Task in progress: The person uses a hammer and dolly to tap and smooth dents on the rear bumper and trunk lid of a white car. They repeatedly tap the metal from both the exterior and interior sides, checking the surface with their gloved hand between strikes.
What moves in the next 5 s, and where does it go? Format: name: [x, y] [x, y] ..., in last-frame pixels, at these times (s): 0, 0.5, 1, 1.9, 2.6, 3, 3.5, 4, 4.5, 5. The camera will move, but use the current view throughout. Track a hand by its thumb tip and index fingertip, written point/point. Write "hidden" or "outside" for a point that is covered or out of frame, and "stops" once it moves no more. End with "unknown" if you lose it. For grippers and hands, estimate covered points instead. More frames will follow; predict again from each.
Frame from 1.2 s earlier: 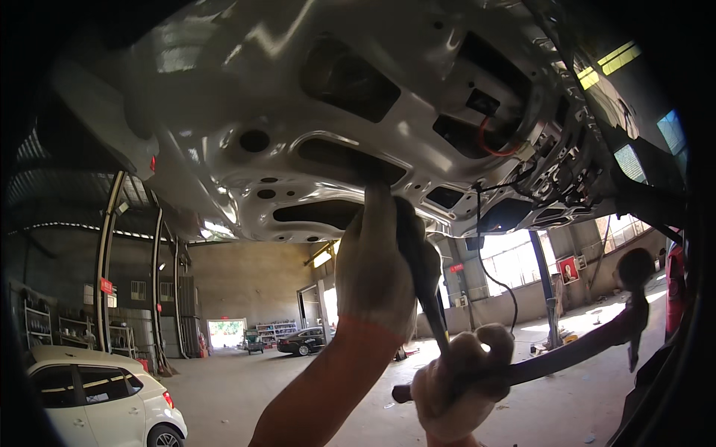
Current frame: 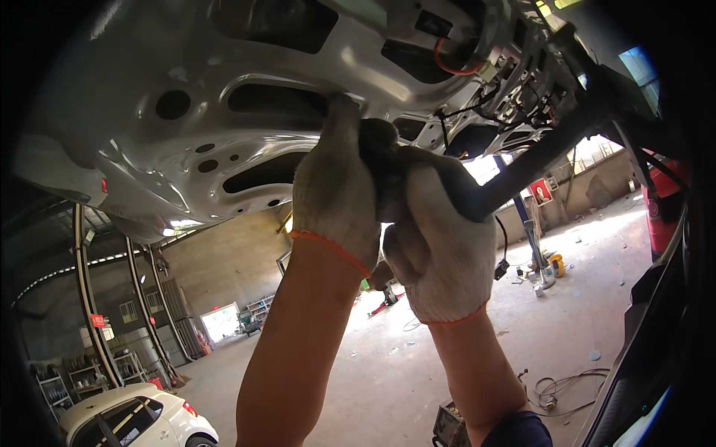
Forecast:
dark metal body hammer: [548, 151] [544, 278] [520, 330] [519, 296] [518, 307] [521, 312] [484, 266] [472, 279] [515, 297] [471, 264]
dark steel chisel bar: [383, 168] [393, 151] [400, 154] [395, 144] [386, 153] [394, 146] [383, 147] [382, 148] [402, 149] [386, 150]
left hand: [352, 99]/[382, 127] [341, 95]/[368, 125] [340, 92]/[362, 127] [341, 81]/[369, 118] [332, 88]/[359, 121] [337, 87]/[361, 123] [331, 86]/[357, 120] [335, 89]/[366, 121] [346, 86]/[373, 120] [338, 93]/[361, 127]
right hand: [410, 164]/[401, 156] [502, 313]/[452, 315] [438, 324]/[435, 304] [452, 302]/[443, 285] [442, 302]/[434, 287] [440, 308]/[434, 285] [425, 293]/[424, 280] [436, 298]/[432, 288] [447, 293]/[442, 287] [430, 289]/[430, 282]

